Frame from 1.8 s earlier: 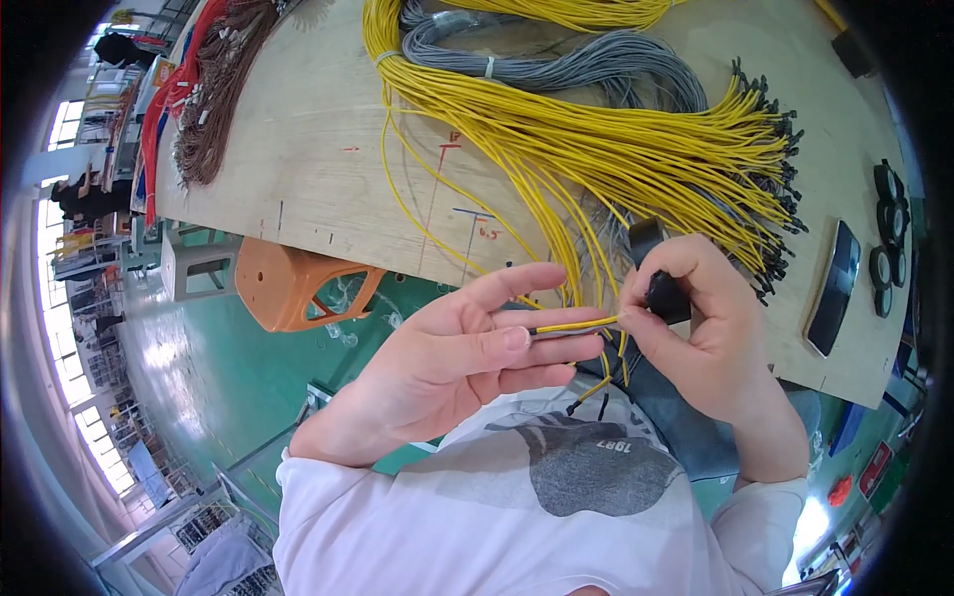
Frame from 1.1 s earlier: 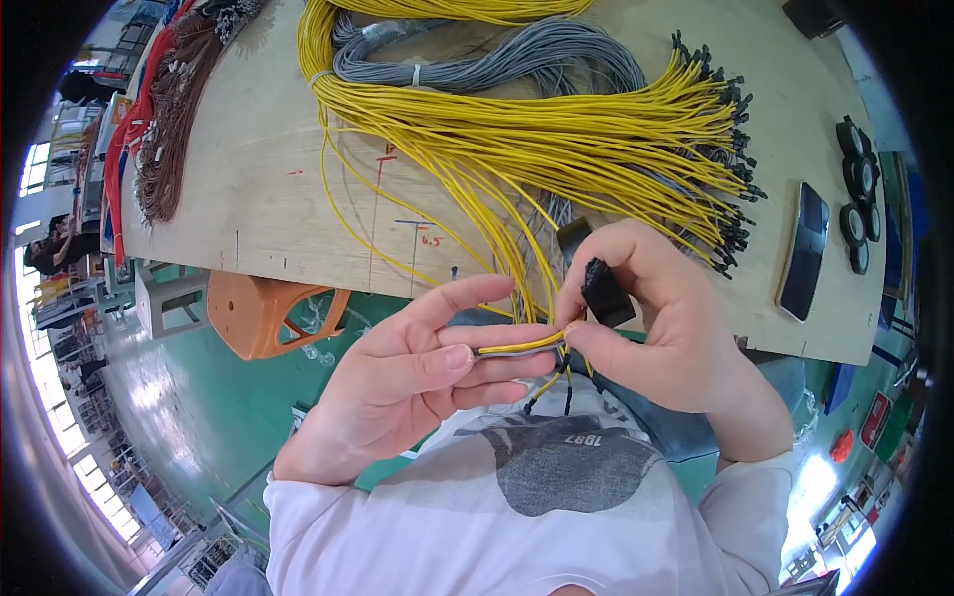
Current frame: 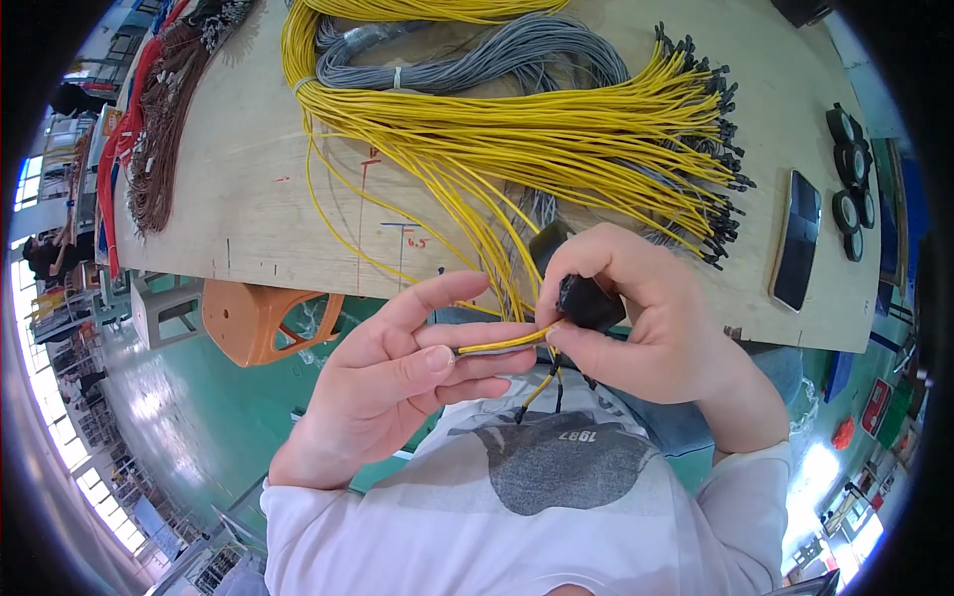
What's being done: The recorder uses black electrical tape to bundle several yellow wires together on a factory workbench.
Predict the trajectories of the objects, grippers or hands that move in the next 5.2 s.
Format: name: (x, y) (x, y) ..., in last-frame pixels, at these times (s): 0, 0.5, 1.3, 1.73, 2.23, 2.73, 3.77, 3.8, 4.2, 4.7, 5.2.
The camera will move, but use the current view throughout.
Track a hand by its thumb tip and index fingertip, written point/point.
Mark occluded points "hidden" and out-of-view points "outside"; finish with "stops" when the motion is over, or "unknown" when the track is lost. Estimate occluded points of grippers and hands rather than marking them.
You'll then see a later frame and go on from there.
black electrical tape roll: (575, 277) (575, 277) (550, 288) (567, 369) (574, 370) (463, 348) (543, 414) (565, 404) (603, 363) (560, 339) (606, 369)
yellow and gray wire pair: (525, 340) (524, 341) (519, 344) (551, 334) (539, 341) (507, 343) (551, 319) (567, 313) (572, 301) (543, 309) (565, 344)
left hand: (445, 346)/(476, 277) (446, 347)/(476, 282) (502, 355)/(511, 338) (531, 356)/(537, 343) (532, 364)/(534, 349) (478, 344)/(470, 354) (520, 366)/(546, 304) (542, 370)/(582, 304) (567, 284)/(606, 306) (519, 329)/(531, 337) (577, 356)/(577, 355)
right hand: (570, 335)/(558, 292) (568, 333)/(553, 303) (544, 356)/(521, 337) (568, 377)/(554, 350) (552, 357)/(544, 321) (525, 353)/(522, 333) (561, 416)/(536, 308) (583, 428)/(566, 332) (607, 336)/(594, 306) (573, 364)/(561, 326) (594, 389)/(583, 346)

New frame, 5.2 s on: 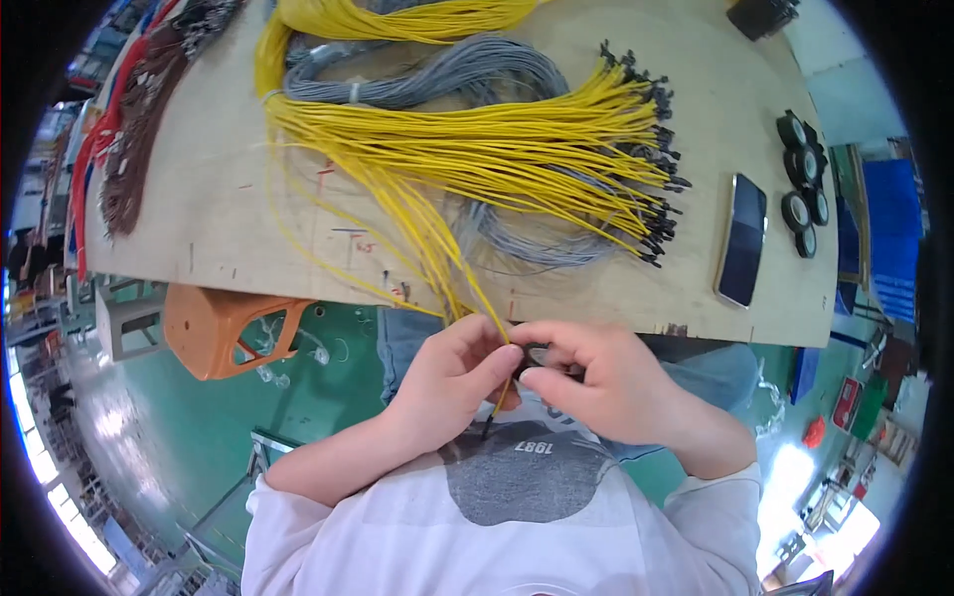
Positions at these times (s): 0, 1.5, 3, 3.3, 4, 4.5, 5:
black electrical tape roll: (549, 362) (667, 232) (521, 259) (530, 256) (518, 263) (537, 341) (524, 327)
yellow and gray wire pair: hidden (613, 240) (486, 301) (488, 297) (498, 295) (496, 300) (497, 308)
left hand: (519, 351)/(520, 352) (406, 374)/(406, 361) (452, 300)/(457, 238) (450, 291)/(453, 239) (482, 319)/(484, 302) (477, 316)/(480, 309) (486, 327)/(489, 313)
right hand: (537, 381)/(525, 341) (645, 271)/(645, 248) (524, 312)/(511, 278) (530, 297)/(522, 260) (518, 306)/(505, 279) (521, 332)/(510, 307) (501, 329)/(499, 282)

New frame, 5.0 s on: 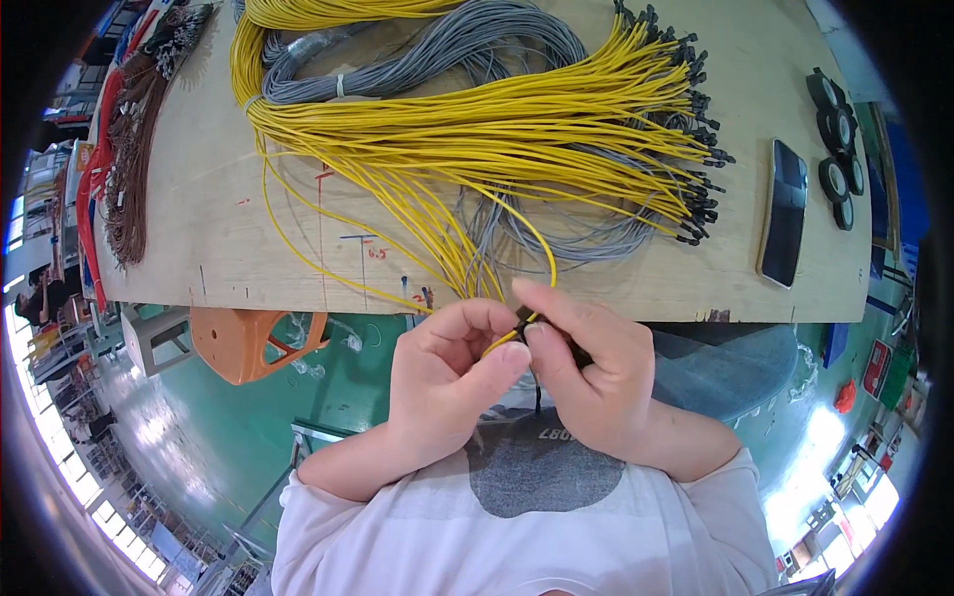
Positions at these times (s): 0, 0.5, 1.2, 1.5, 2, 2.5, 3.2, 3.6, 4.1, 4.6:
black electrical tape roll: (558, 340) (479, 311) (611, 392) (617, 360) (676, 278) (713, 215) (574, 253) (554, 256) (548, 261) (566, 262)
yellow and gray wire pair: (528, 320) (502, 333) (587, 334) (580, 328) (537, 352) hidden hidden hidden hidden hidden
yellow and gray wire pair: hidden hidden hidden hidden hidden (652, 222) (553, 314) (511, 299) (518, 314) (519, 320)
left hand: (517, 343)/(518, 325) (478, 338)/(470, 337) (574, 378)/(606, 343) (586, 356)/(600, 344) (548, 378)/(541, 396) (458, 363)/(473, 315) (542, 311)/(558, 301) (444, 284)/(511, 262) (489, 294)/(518, 263) (470, 306)/(494, 258)
right hand: (533, 341)/(527, 293) (520, 340)/(525, 320) (644, 412)/(636, 353) (601, 356)/(592, 314) (617, 401)/(611, 407) (686, 255)/(684, 235) (560, 333)/(572, 293) (548, 311)/(548, 288) (555, 325)/(548, 309) (570, 320)/(572, 295)

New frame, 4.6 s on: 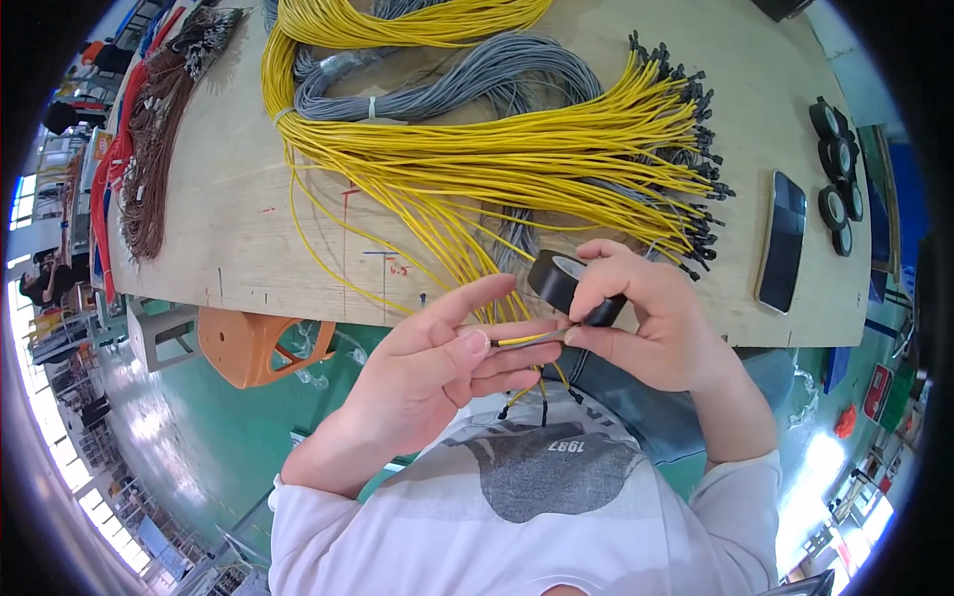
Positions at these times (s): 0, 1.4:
left hand: (488, 325)/(509, 282) (473, 340)/(492, 287)

